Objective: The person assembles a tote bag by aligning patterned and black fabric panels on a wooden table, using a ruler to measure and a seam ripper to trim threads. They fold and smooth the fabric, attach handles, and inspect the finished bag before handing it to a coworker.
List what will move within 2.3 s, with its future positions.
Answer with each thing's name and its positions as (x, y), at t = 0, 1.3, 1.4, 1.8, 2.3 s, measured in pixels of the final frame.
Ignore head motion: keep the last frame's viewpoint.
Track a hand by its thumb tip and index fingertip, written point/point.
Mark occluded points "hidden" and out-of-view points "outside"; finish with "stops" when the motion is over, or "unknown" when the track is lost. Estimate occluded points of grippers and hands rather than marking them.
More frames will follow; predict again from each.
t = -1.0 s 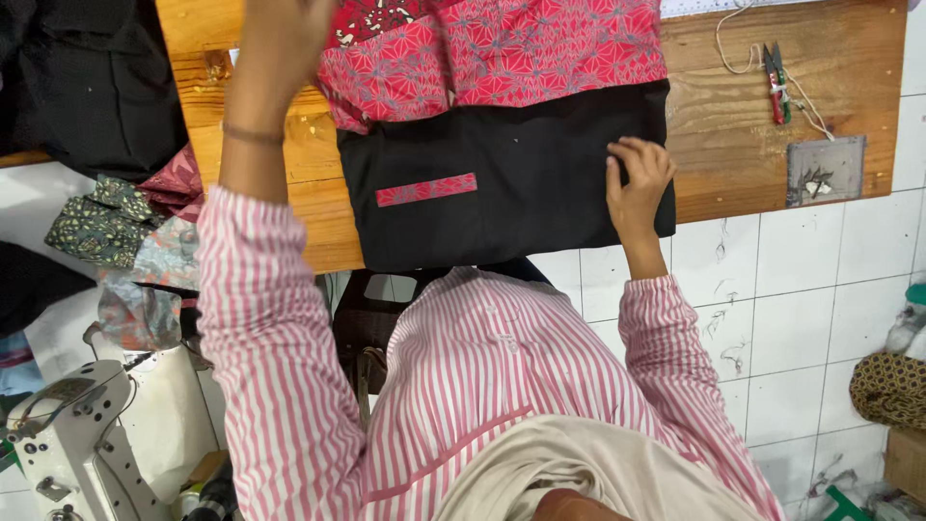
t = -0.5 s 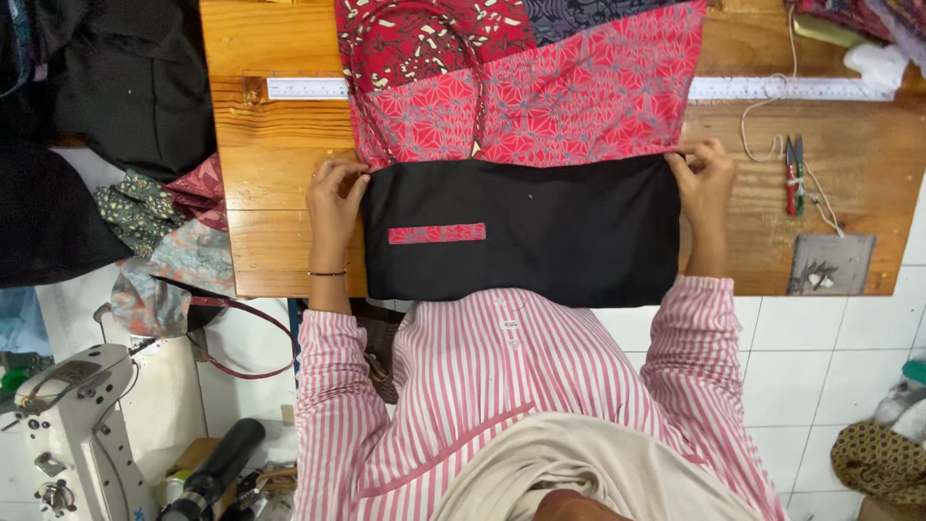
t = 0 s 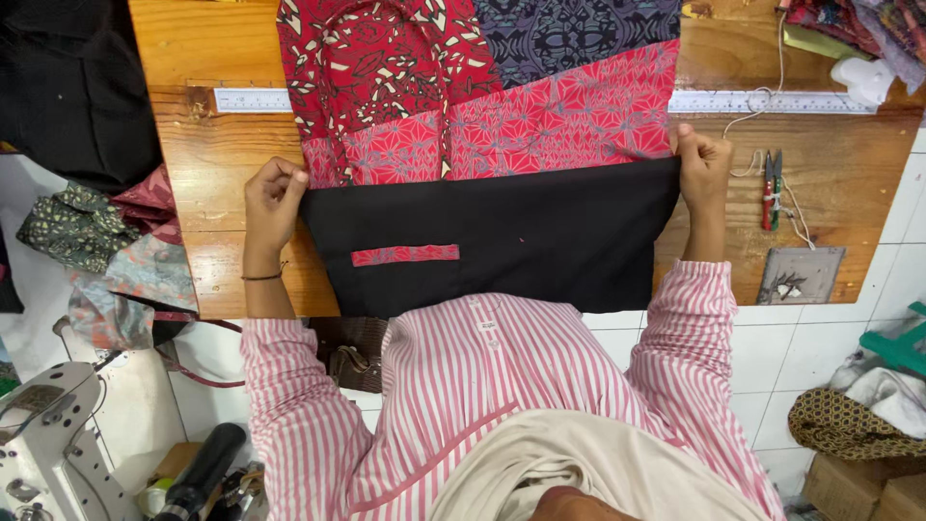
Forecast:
patchwork tote bag with black panel and handles: (485, 152) (494, 86) (494, 100) (488, 125) (477, 126)
left hand: (308, 176)/(303, 181) outside outside (335, 182)/(331, 173) (419, 217)/(406, 196)
right hand: (678, 128)/(681, 159) (460, 18)/(453, 32) (484, 36)/(477, 29) (664, 164)/(660, 151) (782, 153)/(832, 135)

